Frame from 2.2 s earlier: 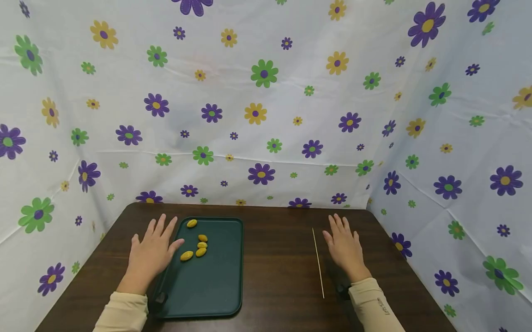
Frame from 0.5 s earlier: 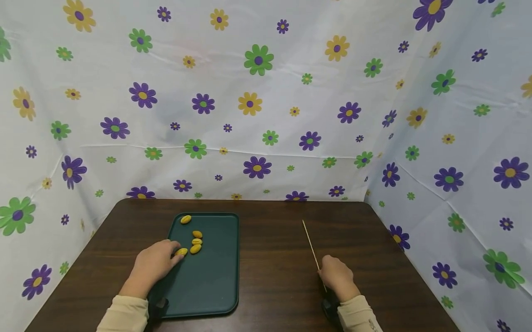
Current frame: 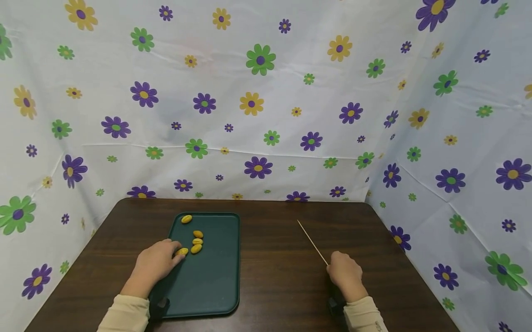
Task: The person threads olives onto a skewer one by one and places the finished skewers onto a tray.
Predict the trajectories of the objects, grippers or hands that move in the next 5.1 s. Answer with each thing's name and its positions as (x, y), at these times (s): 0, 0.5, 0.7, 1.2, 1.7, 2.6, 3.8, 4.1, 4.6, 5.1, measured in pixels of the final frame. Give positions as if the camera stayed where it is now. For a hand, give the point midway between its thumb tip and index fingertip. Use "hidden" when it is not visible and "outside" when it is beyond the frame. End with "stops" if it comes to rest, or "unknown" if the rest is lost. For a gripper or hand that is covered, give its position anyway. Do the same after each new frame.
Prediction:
wooden skewer: (318, 251) (325, 242) (323, 242) (320, 238) (317, 234) (315, 232) (307, 232) (306, 232) (303, 231) (300, 232)
yellow-green olive: (183, 252) (183, 252) (183, 251) (182, 253) (182, 251) (186, 245) (192, 242) (194, 242) (197, 240) (200, 239)
left hand: (179, 257) (179, 257) (180, 257) (179, 259) (179, 257) (184, 252) (191, 248) (193, 247) (195, 246) (198, 245)
right hand: (333, 273) (338, 263) (340, 260) (339, 256) (342, 247) (342, 241) (334, 239) (333, 238) stops

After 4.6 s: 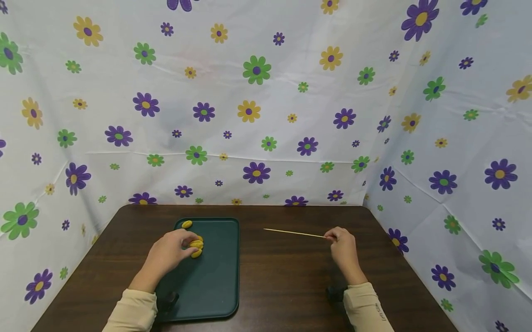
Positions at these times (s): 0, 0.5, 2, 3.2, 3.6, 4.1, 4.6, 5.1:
wooden skewer: (301, 233) (298, 235) (288, 233) (283, 233) (280, 235) (277, 235) (273, 236) (269, 237)
yellow-green olive: (196, 243) (200, 243) (206, 242) (212, 241) (213, 242) (215, 241) stops
left hand: (194, 249) (198, 248) (205, 247) (210, 246) (212, 246) (214, 247) stops
right hand: (329, 239) (326, 239) (316, 237) (311, 237) (308, 238) (303, 239) (299, 239) (296, 240)

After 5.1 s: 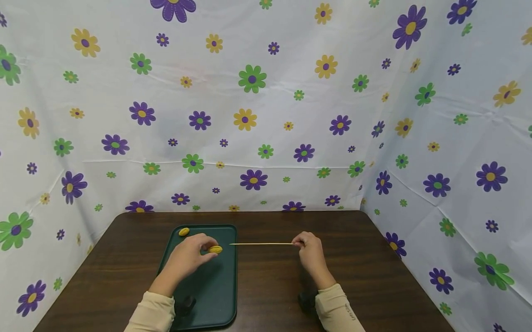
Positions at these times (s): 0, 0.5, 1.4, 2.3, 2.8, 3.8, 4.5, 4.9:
wooden skewer: (267, 243) (262, 246) (258, 248) (255, 250) (253, 250) (250, 252) stops
right hand: (294, 245) (290, 247) (287, 249) (286, 251) (285, 251) (282, 253) stops

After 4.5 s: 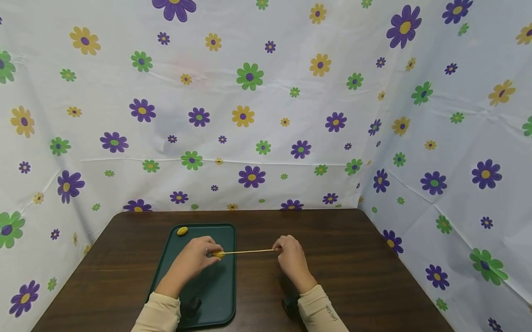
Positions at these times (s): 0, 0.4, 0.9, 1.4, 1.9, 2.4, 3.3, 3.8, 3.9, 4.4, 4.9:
wooden skewer: (246, 251) (245, 250) (243, 250) (240, 251) (239, 251) (237, 251) (234, 252) (232, 254) stops
right hand: (278, 253) (278, 252) (276, 251) (274, 252) (272, 253) (270, 253) (267, 254) (266, 256) (266, 256) (264, 256) (261, 257)

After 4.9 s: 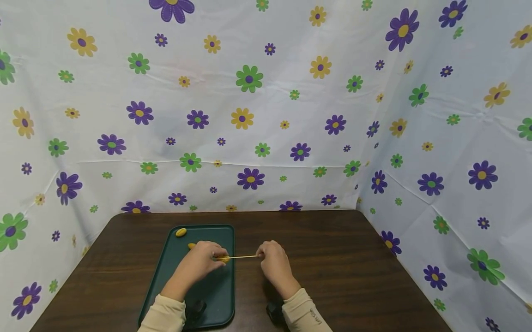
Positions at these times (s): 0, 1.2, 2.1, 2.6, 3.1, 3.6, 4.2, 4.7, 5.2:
wooden skewer: (229, 257) (226, 259) (224, 260) (222, 261) (220, 261) (219, 262) (220, 260) (226, 254) (242, 252)
yellow-green olive: (224, 259) (227, 260) (230, 261) (231, 261) (232, 261) (234, 261) (235, 260) (238, 255) (253, 253)
left hand: (225, 265) (228, 265) (230, 266) (232, 265) (233, 266) (235, 267) (236, 266) (228, 259) (189, 259)

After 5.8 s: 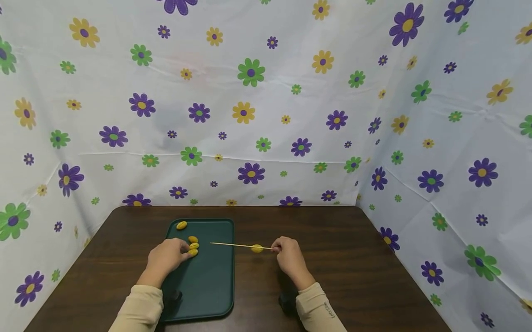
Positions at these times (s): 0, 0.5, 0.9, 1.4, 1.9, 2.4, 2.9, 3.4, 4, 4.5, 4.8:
wooden skewer: (246, 246) (245, 247) (244, 249) (242, 250) (242, 249) (241, 249) (242, 251) (241, 252) (238, 252) stops
yellow-green olive: (193, 253) (193, 256) (197, 251) (202, 249) (204, 249) (207, 249) (210, 251) (211, 251) (212, 252) stops
left hand: (187, 257) (189, 260) (195, 255) (200, 255) (203, 254) (206, 254) (208, 256) (210, 257) stops

